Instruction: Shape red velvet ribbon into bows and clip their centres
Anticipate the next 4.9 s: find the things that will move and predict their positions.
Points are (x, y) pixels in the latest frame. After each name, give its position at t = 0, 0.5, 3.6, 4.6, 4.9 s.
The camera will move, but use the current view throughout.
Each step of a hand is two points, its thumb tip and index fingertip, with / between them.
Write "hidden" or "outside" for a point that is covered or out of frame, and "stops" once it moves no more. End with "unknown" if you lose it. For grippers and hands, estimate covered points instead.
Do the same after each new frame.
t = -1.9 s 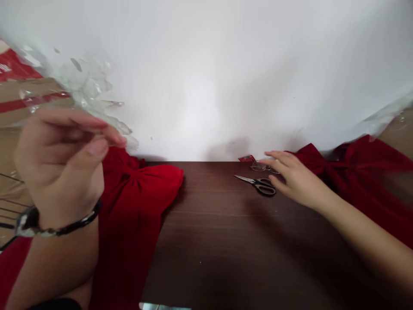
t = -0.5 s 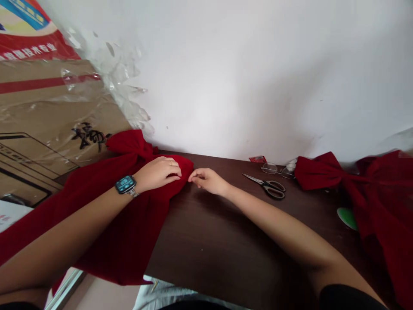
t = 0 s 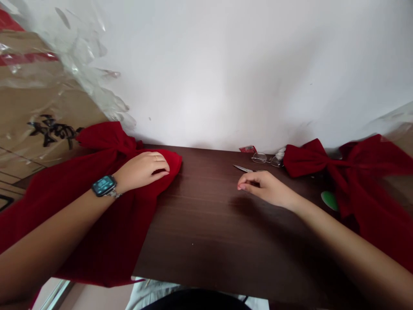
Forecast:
red velvet bow: (123, 205) (120, 191) (236, 211) (225, 220) (234, 236)
thin metal wire clip: hidden (220, 140) hidden (291, 156) (272, 165)
left hand: (169, 172)/(167, 174) (163, 140)/(161, 143) (226, 122)/(227, 125) outside/(256, 284) (237, 233)/(235, 235)
right hand: (238, 186)/(239, 191) (233, 132)/(227, 141) (384, 118)/(369, 127) (304, 140)/(295, 151) (260, 169)/(258, 179)

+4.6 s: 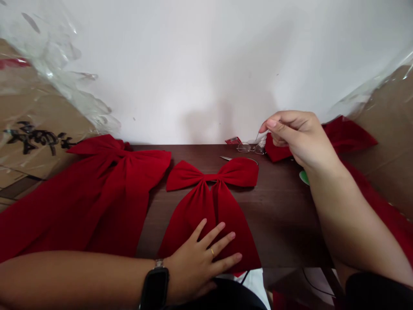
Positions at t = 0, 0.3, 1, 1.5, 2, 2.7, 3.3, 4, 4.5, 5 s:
red velvet bow: (213, 207) (217, 216) (213, 201) stops
thin metal wire clip: (258, 138) (244, 148) (218, 167) (208, 173) (207, 173) (207, 174) (207, 174) (207, 173) hidden hidden
left hand: (221, 293)/(242, 257) (219, 212)/(219, 215) (215, 170)/(216, 175) (204, 169)/(205, 168) (204, 171)/(202, 172) (202, 168)/(200, 170) (204, 173)/(202, 175) (205, 173)/(202, 176) (203, 174)/(201, 178) (203, 176)/(212, 155)
right hand: (265, 123)/(261, 134) (232, 152)/(233, 162) (216, 163)/(218, 171) (209, 168)/(211, 177) (208, 170)/(211, 179) (209, 172)/(211, 179) (208, 171)/(211, 179) (209, 170)/(211, 179) (224, 156)/(223, 156) (250, 155)/(251, 147)

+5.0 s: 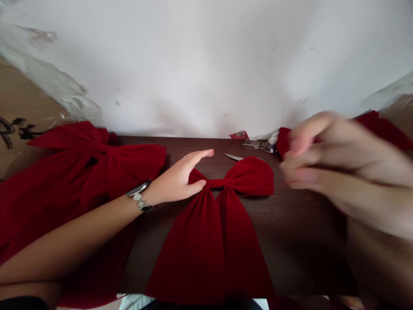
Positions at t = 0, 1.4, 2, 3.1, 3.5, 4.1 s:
red velvet bow: (216, 215) (212, 206) stops
left hand: (206, 182)/(217, 155) (203, 170)/(206, 175) (202, 170)/(206, 176) (204, 171)/(208, 177) stops
right hand: (287, 170)/(291, 158) (221, 174)/(219, 170) (215, 180)/(216, 176) (217, 181)/(215, 179) (216, 181)/(215, 179) (218, 179)/(217, 182)

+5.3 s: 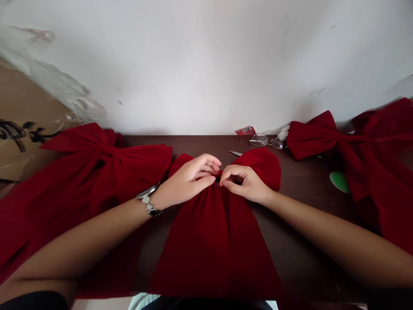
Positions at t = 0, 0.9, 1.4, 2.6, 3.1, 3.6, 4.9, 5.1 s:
left hand: (213, 177)/(220, 169) (221, 185)/(217, 192) (221, 183)/(217, 191) (222, 187)/(217, 194) (223, 190)/(221, 191) (218, 180)/(223, 184) (220, 190)/(222, 174) (221, 189)/(223, 173)
right hand: (222, 183)/(222, 187) (222, 184)/(223, 188) (226, 175)/(226, 180) (222, 188)/(222, 187) (223, 184)/(224, 186) (224, 178)/(228, 183) (222, 193)/(223, 195) (223, 193)/(224, 195)

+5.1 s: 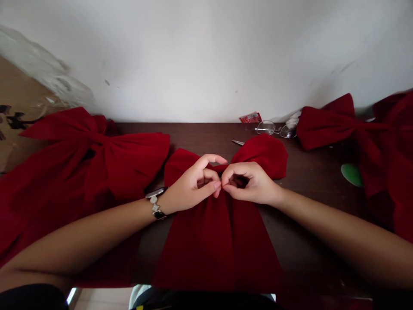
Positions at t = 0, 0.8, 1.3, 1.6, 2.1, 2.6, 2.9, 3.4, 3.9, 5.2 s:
left hand: (222, 182)/(225, 165) (221, 180)/(224, 163) (223, 181)/(226, 163) (222, 181)/(225, 161) (221, 180)/(224, 160) (219, 179)/(223, 159) (219, 180)/(222, 160) (220, 179)/(223, 159) (219, 179)/(223, 159) (217, 176)/(220, 157)

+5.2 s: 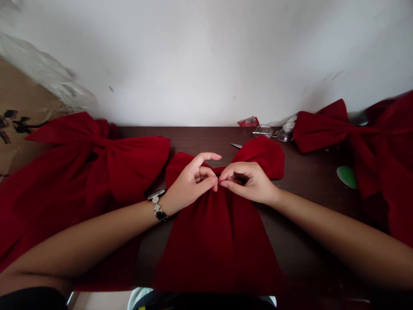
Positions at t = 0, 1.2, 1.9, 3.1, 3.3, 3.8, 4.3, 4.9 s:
red velvet bow: (221, 210) (221, 210) (224, 203) (218, 200) stops
left hand: (217, 179)/(219, 160) (219, 187)/(222, 188) (228, 213)/(219, 208) (217, 188)/(218, 191) (217, 180)/(221, 181) (220, 179)/(220, 180) (222, 174)/(215, 169) (223, 175)/(218, 170)
right hand: (222, 183)/(222, 184) (220, 180)/(222, 179) (231, 155)/(235, 160) (219, 178)/(224, 179) (221, 173)/(226, 175) (221, 174)/(226, 176) (227, 177)/(227, 181) (227, 179)/(224, 183)

